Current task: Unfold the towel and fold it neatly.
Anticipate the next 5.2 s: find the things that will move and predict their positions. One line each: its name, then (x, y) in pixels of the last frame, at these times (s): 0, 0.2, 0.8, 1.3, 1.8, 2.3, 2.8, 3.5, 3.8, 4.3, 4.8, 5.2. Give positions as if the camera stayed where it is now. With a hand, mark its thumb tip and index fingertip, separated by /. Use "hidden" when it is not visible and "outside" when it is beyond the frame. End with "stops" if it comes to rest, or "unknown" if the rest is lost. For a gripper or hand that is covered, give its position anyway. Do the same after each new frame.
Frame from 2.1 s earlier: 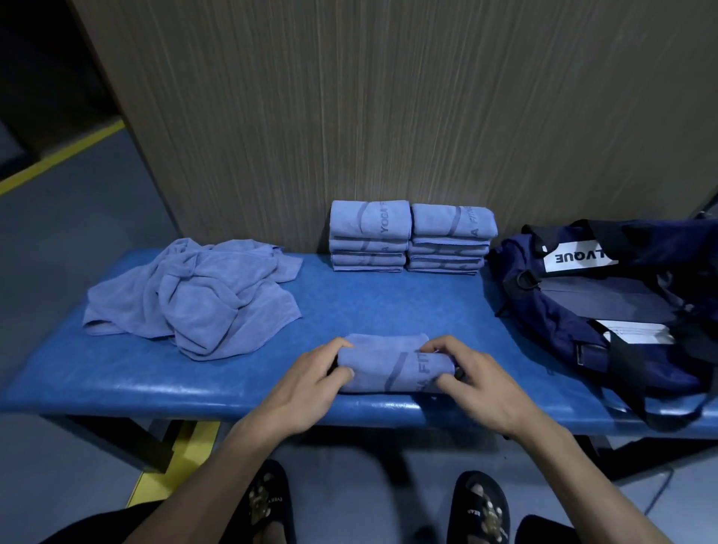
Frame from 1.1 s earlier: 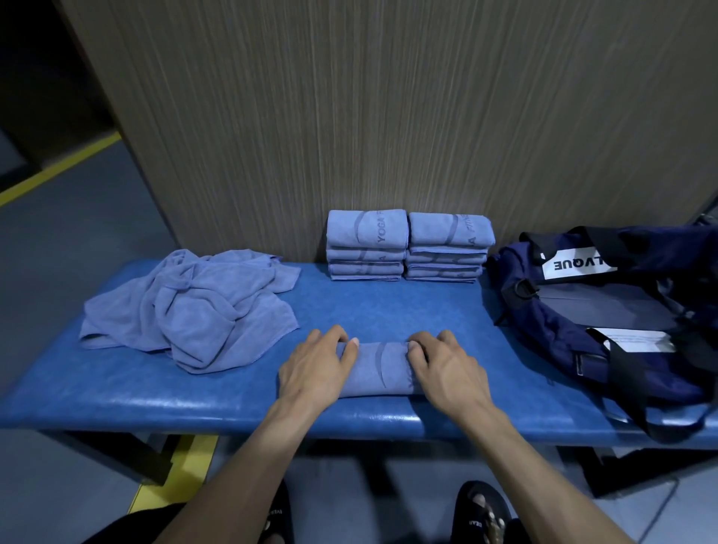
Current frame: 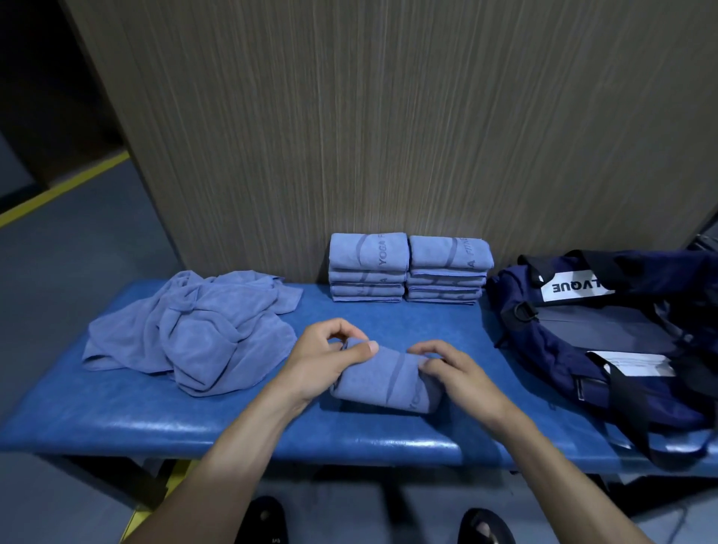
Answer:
blue yoga towel: (387, 379) (385, 342) (355, 352) (364, 305) (360, 307) (368, 302) (375, 301) (367, 303) (367, 302) (362, 303) stops
left hand: (375, 347)/(364, 348) (364, 315)/(355, 311) (365, 312)/(371, 290) (351, 280)/(346, 289) (355, 311)/(350, 302) (344, 297)/(327, 306) (365, 306)/(364, 291) (341, 297)/(340, 291) (348, 305)/(349, 291) (357, 327)/(369, 305) (351, 337)/(352, 298) (244, 297)/(249, 287)
right hand: (416, 365)/(408, 359) (408, 323)/(393, 333) (351, 344)/(351, 336) (371, 304)/(368, 308) (378, 302)/(381, 312) (391, 301)/(401, 316) (387, 297)/(403, 311) (392, 300)/(404, 307) (393, 300)/(411, 301) (363, 334)/(373, 300) (366, 338)/(376, 305) (337, 330)/(344, 296)

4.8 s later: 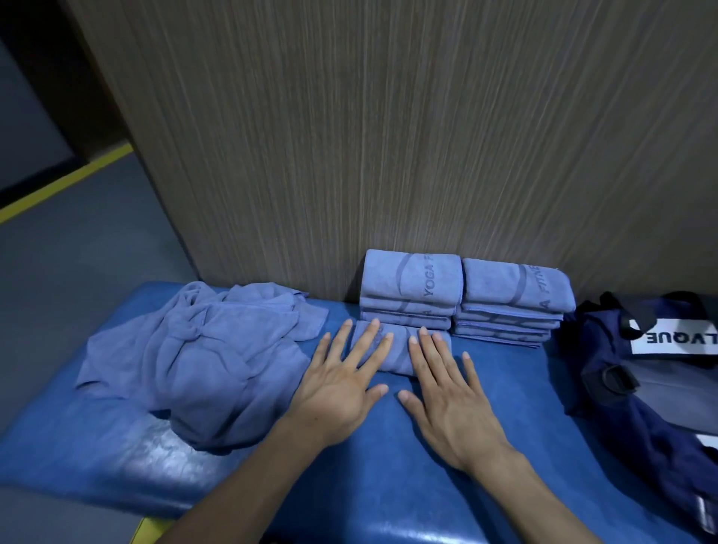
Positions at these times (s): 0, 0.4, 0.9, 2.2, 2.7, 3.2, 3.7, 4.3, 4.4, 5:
blue yoga towel: (224, 376) (224, 376) (210, 408) outside (400, 496) (433, 478) outside outside outside (445, 537)
left hand: (384, 385)/(388, 333) (258, 331)/(264, 316) (231, 338)/(214, 343) (358, 466)/(378, 395) (324, 479)/(266, 450) (278, 414)/(267, 417) (413, 473)/(407, 463) (335, 443)/(312, 431) (368, 452)/(325, 467) (311, 419)/(313, 443)
right hand: (403, 388)/(416, 342) (370, 390)/(379, 336) (343, 465)/(357, 382) (369, 420)/(352, 432) (504, 365)/(459, 379) (612, 366)/(569, 379) (409, 471)/(388, 444) (483, 433)/(487, 449) (478, 419)/(487, 443) (547, 376)/(530, 382)

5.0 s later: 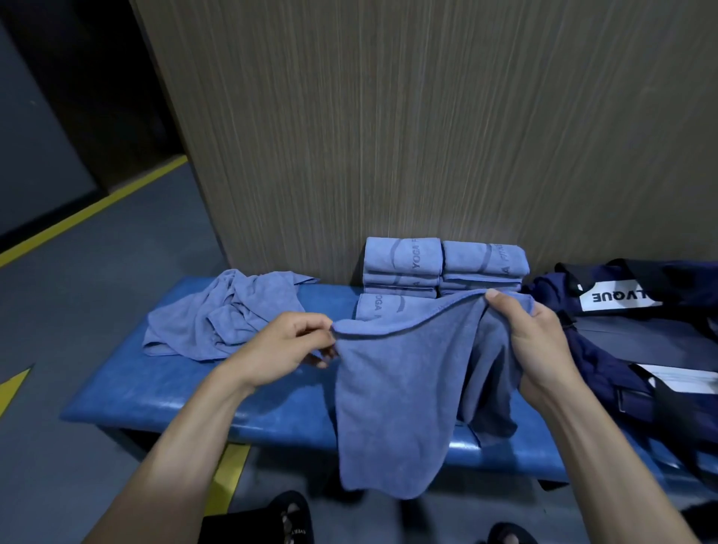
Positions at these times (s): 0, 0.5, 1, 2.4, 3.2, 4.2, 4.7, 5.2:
blue yoga towel: (421, 376) (378, 372) (381, 385) (402, 376) (459, 348) (440, 332) (414, 323) (430, 343)
left hand: (331, 336)/(333, 352) (301, 278)/(303, 299) (384, 314)/(382, 322) (401, 340)/(407, 323) (422, 370)/(430, 349) (350, 321)/(330, 330) (316, 272)/(329, 292) (313, 290)/(328, 286)
right hand: (489, 291)/(479, 298) (492, 294)/(480, 282) (417, 322)/(415, 339) (442, 285)/(449, 287) (460, 234)/(465, 234) (544, 230)/(542, 236) (550, 238)/(547, 247) (552, 247)/(545, 252)

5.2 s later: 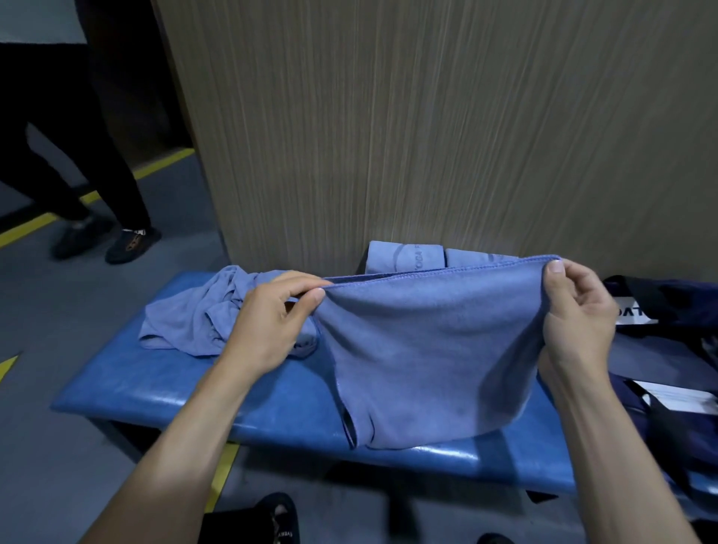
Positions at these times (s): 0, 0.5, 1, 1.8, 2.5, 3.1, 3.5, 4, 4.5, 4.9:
blue yoga towel: (432, 350) (429, 357) (441, 361) (436, 331) (410, 391) (414, 383) (416, 393) (417, 416) (410, 425) (408, 423)
left hand: (317, 291)/(333, 287) (325, 291)/(330, 278) (340, 319)/(351, 313) (308, 257)/(315, 239) (319, 286)/(324, 280) (324, 294)/(329, 291) (331, 313)/(331, 316) (319, 365)/(326, 362) (312, 441)/(321, 440) (320, 480)/(319, 446)
right hand: (557, 260)/(550, 265) (566, 267)/(555, 275) (572, 267)/(563, 274) (615, 249)/(603, 258) (520, 292)/(516, 301) (515, 292)/(513, 298) (513, 319)/(505, 319) (510, 373)/(521, 388) (499, 474)/(493, 465) (510, 507)/(495, 470)

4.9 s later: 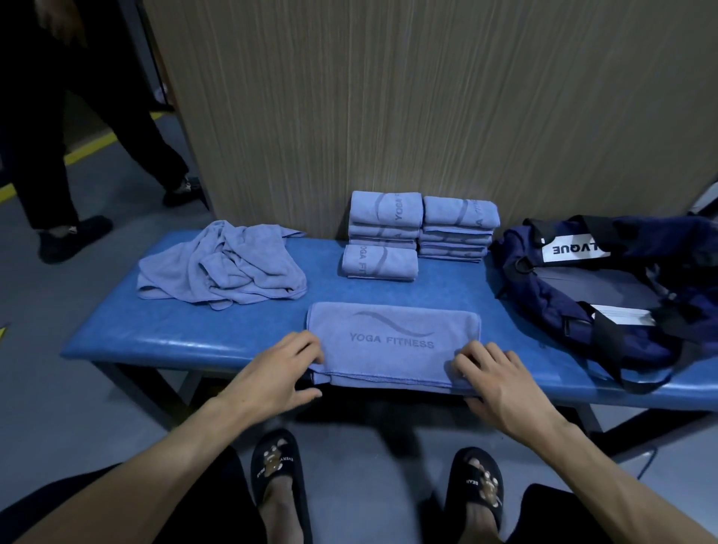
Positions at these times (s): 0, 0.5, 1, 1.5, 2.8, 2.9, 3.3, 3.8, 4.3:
blue yoga towel: (393, 345) (397, 331) (400, 343) (401, 343) (411, 331) (417, 327) (403, 317) (390, 308) (391, 308)
left hand: (319, 395)/(316, 367) (305, 345)/(307, 343) (323, 363)/(319, 360) (321, 352)/(325, 350) (321, 332)/(324, 328) (320, 307)/(325, 303) (311, 256)/(329, 266) (307, 326)/(313, 320) (334, 330)/(333, 325)
right hand: (479, 405)/(467, 377) (496, 364)/(483, 352) (480, 375)/(476, 359) (493, 375)/(473, 359) (511, 358)/(503, 347) (520, 335)/(516, 327) (506, 300)/(501, 295) (478, 349)/(468, 340) (463, 347)/(470, 343)

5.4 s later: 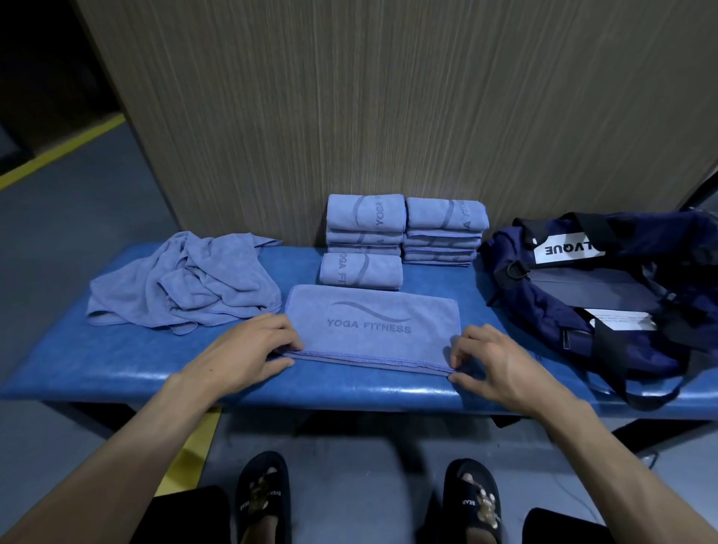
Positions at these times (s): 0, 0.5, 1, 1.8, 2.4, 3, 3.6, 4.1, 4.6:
blue yoga towel: (372, 329) (374, 326) (380, 349) (370, 345) (347, 338) (348, 333) (356, 336) (357, 333) (355, 323)
left hand: (290, 363)/(297, 353) (289, 343)/(292, 342) (293, 289)/(304, 293) (280, 358)/(275, 351) (315, 394)/(316, 391) (298, 402)/(299, 371) (319, 437)/(328, 383) (323, 413)/(332, 392) (322, 357)/(306, 377)
right hand: (451, 381)/(461, 370) (461, 362)/(457, 360) (468, 300)/(458, 303) (428, 268)/(440, 280) (346, 293)/(341, 286) (395, 412)/(362, 383) (400, 411)/(379, 382) (410, 413)/(390, 390) (399, 369)/(410, 388)

